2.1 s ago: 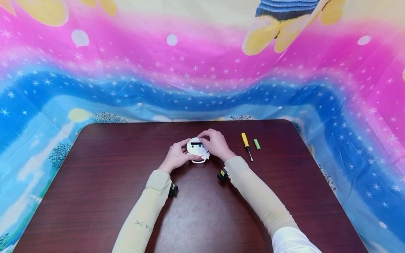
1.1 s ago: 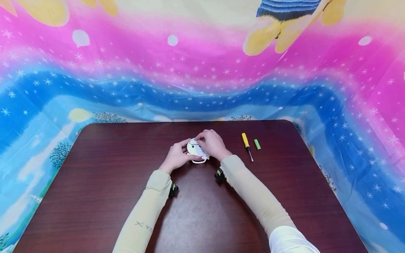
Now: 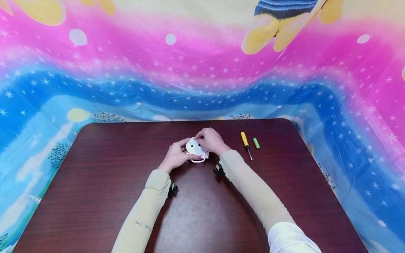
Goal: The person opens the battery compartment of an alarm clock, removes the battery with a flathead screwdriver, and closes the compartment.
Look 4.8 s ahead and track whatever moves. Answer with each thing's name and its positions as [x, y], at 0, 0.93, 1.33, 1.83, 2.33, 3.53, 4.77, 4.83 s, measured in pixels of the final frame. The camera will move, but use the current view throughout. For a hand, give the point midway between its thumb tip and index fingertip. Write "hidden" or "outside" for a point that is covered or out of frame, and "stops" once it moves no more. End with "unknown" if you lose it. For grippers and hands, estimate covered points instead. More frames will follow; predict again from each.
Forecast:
right hand: [198, 140] [198, 140] [198, 141] [198, 139] [198, 138] [198, 140] [203, 151] [203, 150]

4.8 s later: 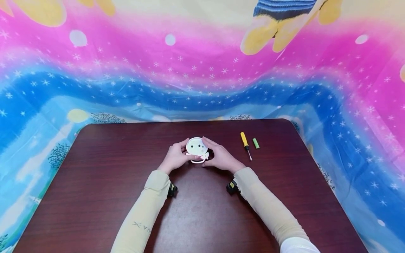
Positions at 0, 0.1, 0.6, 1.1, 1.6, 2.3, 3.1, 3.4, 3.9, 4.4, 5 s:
left hand: [196, 147] [197, 147] [197, 144] [195, 145] [196, 145] [195, 144] [194, 140] [193, 139] [192, 136] [191, 135] [191, 139]
right hand: [203, 151] [203, 150] [204, 147] [204, 144] [206, 140] [206, 144] [207, 144] [207, 142] [208, 138] stops

